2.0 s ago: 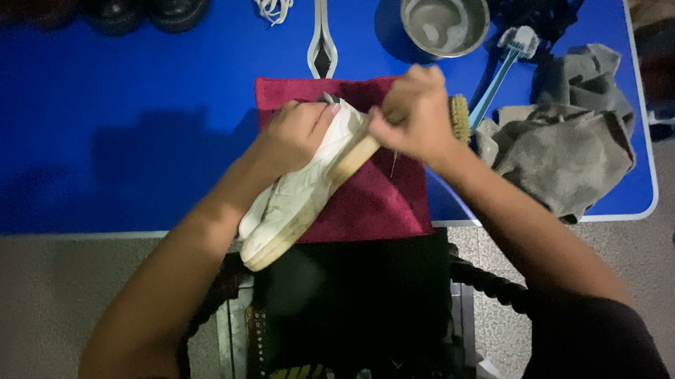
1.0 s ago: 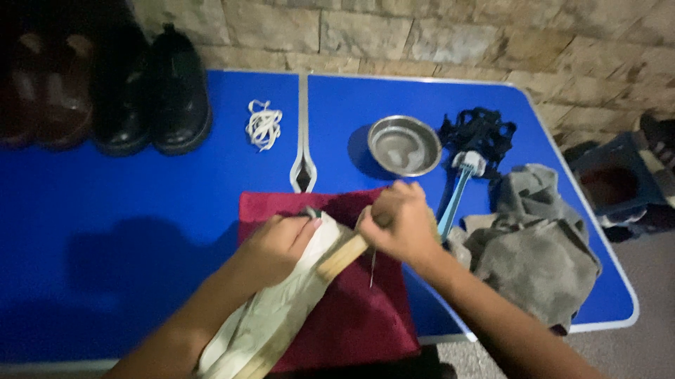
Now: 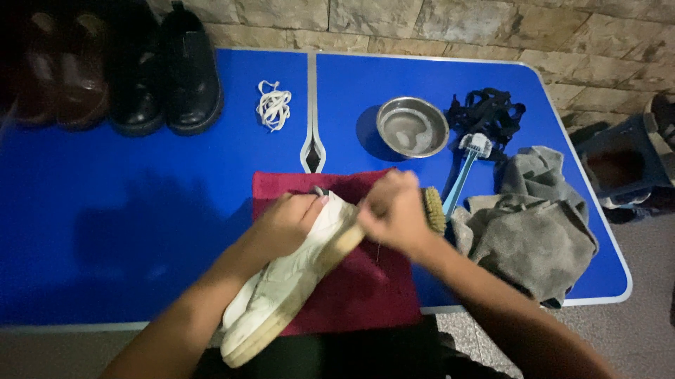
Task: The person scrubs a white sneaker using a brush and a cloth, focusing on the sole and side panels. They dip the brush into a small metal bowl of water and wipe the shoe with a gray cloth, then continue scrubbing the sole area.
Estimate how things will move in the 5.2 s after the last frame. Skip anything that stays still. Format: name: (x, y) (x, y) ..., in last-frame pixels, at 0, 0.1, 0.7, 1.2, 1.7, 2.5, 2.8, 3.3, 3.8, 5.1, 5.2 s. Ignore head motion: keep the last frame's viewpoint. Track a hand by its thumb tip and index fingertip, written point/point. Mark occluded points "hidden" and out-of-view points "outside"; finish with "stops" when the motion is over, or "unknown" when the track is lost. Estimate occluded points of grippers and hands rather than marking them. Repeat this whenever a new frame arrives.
long wooden wire brush: (353, 234) (353, 238) (351, 239) (345, 249) (350, 246) (369, 222) (366, 227) (372, 217) (363, 232) (365, 246) (376, 215)
right hand: (356, 211)/(370, 217) (361, 202)/(374, 208) (357, 201)/(366, 189) (359, 207)/(361, 189) (364, 210)/(369, 196) (378, 195)/(384, 184) (374, 201)/(379, 184) (379, 193)/(383, 179) (375, 198)/(379, 183) (374, 199)/(375, 184) (380, 185)/(383, 170)

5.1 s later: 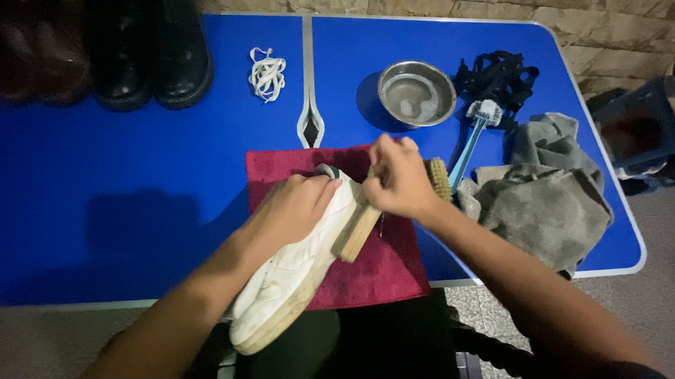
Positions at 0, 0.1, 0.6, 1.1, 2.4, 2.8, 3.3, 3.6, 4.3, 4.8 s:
white sneaker: (295, 263) (295, 260) (284, 250) (278, 254) (283, 251) (308, 213) (312, 243) (299, 251) (296, 262) (283, 258)
long wooden wire brush: (366, 219) (377, 186) (397, 165) (394, 255) (427, 246) stops
stained gray cloth: (543, 218) (543, 218) (543, 218) (543, 218) hidden (566, 226) (363, 187) (312, 177) (353, 200) (357, 222)
left hand: (335, 176)/(321, 200) (333, 176)/(319, 199) (304, 169)/(298, 196) (286, 166)/(286, 183) (305, 159)/(307, 183) (304, 160)/(320, 155) (313, 186)/(329, 185) (274, 147)/(293, 146) (305, 160)/(317, 178) (290, 161)/(308, 162)
right hand: (376, 172)/(378, 156) (383, 156)/(386, 140) (422, 130)/(430, 123) (397, 214)/(397, 210) unknown

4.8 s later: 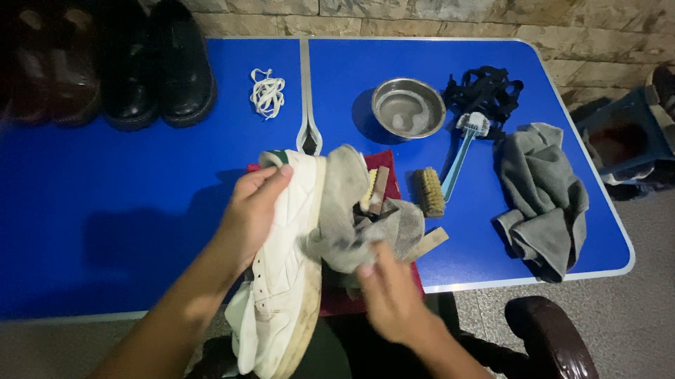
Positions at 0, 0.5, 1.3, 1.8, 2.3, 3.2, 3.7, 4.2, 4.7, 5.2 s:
white sneaker: (287, 263) (297, 265) (286, 272) (291, 257) (275, 230) (285, 260) (278, 258) (286, 252) (295, 252) (293, 237)
stained gray cloth: (356, 221) (359, 201) (347, 219) (383, 228) (358, 255) (377, 239) (497, 183) (558, 183) (496, 179) (527, 180)
blue-gray cloth: (542, 198) (542, 198) (542, 198) (542, 198) (542, 198) (542, 198) (542, 198) (542, 198) (542, 198) (607, 212)
left hand: (292, 172)/(308, 172) (303, 174)/(311, 190) (302, 179)/(311, 190) (302, 166)/(310, 179) (266, 145)/(278, 156) (306, 178)/(315, 190) (303, 187)/(306, 204) (303, 177)/(317, 186) (302, 181)/(314, 186) (298, 182)/(313, 188)
right hand: (371, 259)/(360, 257) (357, 206)/(366, 194) (351, 245)/(339, 216) (408, 226)/(406, 203) (380, 266)/(378, 247) (408, 225)/(400, 209) (651, 127)/(636, 117) (666, 96)/(657, 85) (521, 152)/(524, 173) (584, 173)/(594, 144)

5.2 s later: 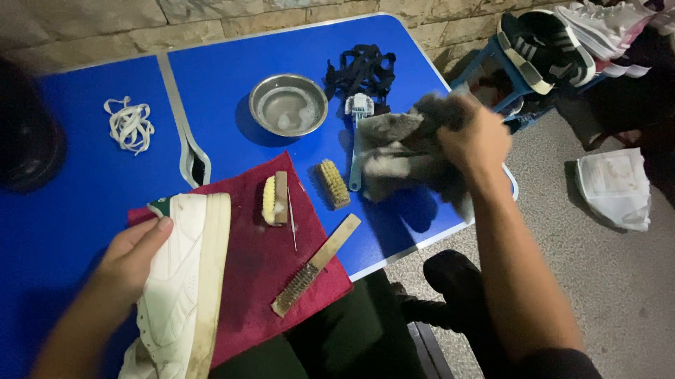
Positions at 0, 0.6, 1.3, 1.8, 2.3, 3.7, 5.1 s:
white sneaker: (185, 286) (178, 303) (170, 312) (190, 336) (190, 322) (186, 317) (185, 316)
yellow-bristled scrub brush: (275, 199) (275, 199) (275, 199) (275, 199) (275, 199) (270, 196) (242, 233)
stained gray cloth: (406, 153) (400, 170) (379, 182) (242, 155) (175, 188) (183, 173) (183, 173)
blue-gray cloth: (464, 168) (419, 195) (404, 204) (155, 121) (203, 136) (196, 127) (196, 127)
left hand: (171, 226)/(196, 225) (163, 217)/(189, 227) (151, 218)/(178, 222) (209, 250)/(216, 268) (210, 240)/(212, 260) (184, 231)/(195, 234) (184, 223)/(184, 247)
right hand: (447, 134)/(449, 105) (419, 179)/(417, 151) (403, 189)/(407, 164) (241, 78)/(234, 65) (173, 171)/(119, 141) (281, 230)/(272, 180) (229, 279)/(241, 229)

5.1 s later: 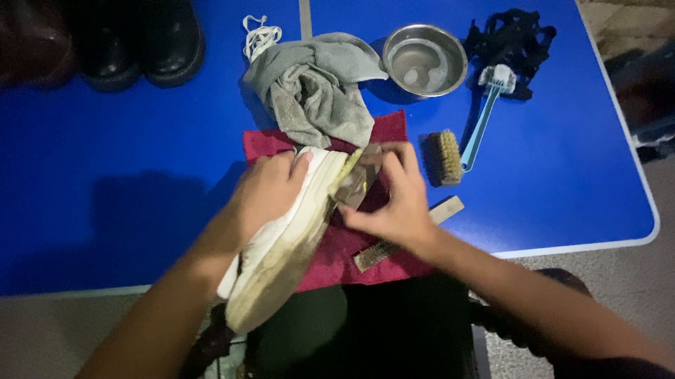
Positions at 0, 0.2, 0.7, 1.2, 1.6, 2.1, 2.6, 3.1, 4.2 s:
white sneaker: (283, 237) (275, 233) (292, 212) (292, 217) (294, 213) (296, 211) (292, 215) stops
yellow-bristled scrub brush: (355, 177) (364, 172) (380, 146) (335, 200) (371, 145) (348, 173) (342, 186) (328, 201) (419, 42)
left hand: (305, 151)/(293, 174) (305, 143)/(300, 170) (320, 128)/(308, 161) (319, 131)/(298, 156) (320, 133)/(298, 152) (321, 133)/(299, 150) (311, 132)/(293, 153) (315, 133)/(295, 153) (311, 133)/(288, 156)
right hand: (338, 218)/(363, 173) (355, 206)/(380, 153) (370, 174)/(400, 121) (332, 220)/(367, 183) (346, 193)/(384, 165) (341, 220)/(368, 185) (333, 219)/(356, 180) (328, 229)/(350, 188) (404, 67)/(456, 28)

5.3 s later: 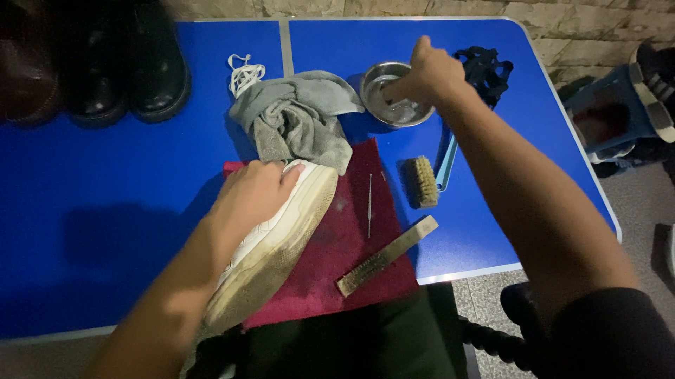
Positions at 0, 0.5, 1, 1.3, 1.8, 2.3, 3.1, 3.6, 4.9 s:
yellow-bristled scrub brush: (399, 88) (415, 70) (435, 46) (449, 29) (421, 91) (322, 203) (301, 240) (323, 213) (325, 192)

